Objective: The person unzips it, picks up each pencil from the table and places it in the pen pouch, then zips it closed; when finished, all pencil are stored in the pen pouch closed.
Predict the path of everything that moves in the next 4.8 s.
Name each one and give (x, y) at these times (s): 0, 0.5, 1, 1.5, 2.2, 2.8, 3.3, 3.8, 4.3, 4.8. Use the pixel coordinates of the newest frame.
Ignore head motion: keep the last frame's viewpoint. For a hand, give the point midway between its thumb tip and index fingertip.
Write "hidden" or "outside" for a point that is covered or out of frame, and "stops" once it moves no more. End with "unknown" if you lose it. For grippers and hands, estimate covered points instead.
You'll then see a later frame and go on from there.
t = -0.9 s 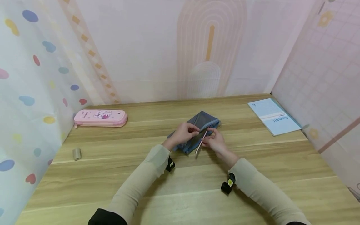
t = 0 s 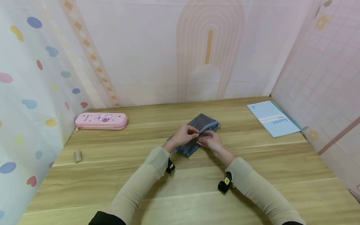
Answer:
black pencil: (235, 166) (235, 166) (235, 166) (239, 168) (239, 168) (222, 155) (209, 150) (201, 147) (198, 144) (195, 145)
right hand: (193, 135) (205, 140) (232, 166) (234, 171) (232, 169) (211, 152) (198, 144) (193, 140) (192, 138) (192, 136)

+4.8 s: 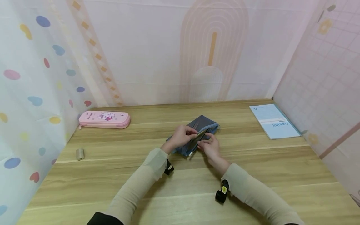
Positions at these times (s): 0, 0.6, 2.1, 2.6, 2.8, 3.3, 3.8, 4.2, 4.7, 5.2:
yellow pencil: hidden hidden (237, 171) (236, 170) (234, 167) (224, 151) (214, 151) (209, 147) (202, 143) (194, 144)
right hand: (193, 137) (189, 135) (224, 165) (222, 165) (221, 161) (214, 146) (206, 146) (201, 142) (197, 135) (191, 133)

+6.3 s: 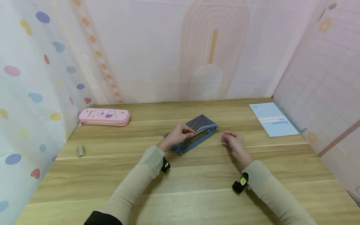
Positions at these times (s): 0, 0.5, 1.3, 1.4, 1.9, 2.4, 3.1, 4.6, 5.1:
blue mesh pen pouch: (195, 134) (192, 135) (188, 136) (188, 136) (188, 136) (186, 136) (188, 129) (183, 127) (181, 128)
left hand: (186, 133) (181, 138) (158, 146) (159, 146) (159, 146) (158, 142) (156, 126) (206, 124) (200, 122)
right hand: (214, 133) (224, 130) (209, 134) (206, 134) (205, 136) (203, 135) (206, 125) stops

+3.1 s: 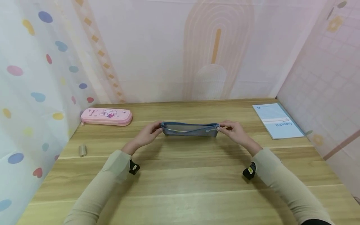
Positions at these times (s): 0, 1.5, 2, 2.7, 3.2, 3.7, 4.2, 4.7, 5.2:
blue mesh pen pouch: (190, 129) (185, 128) (182, 129) (197, 130) (195, 130) (198, 130) stops
left hand: (157, 127) (208, 125) (201, 123) (181, 119) (169, 118) (172, 124) (176, 127) (172, 123) (160, 122)
right hand: (208, 126) (208, 127) (206, 127) (211, 126) (213, 125) (215, 125) (215, 125) (214, 125) (217, 123)

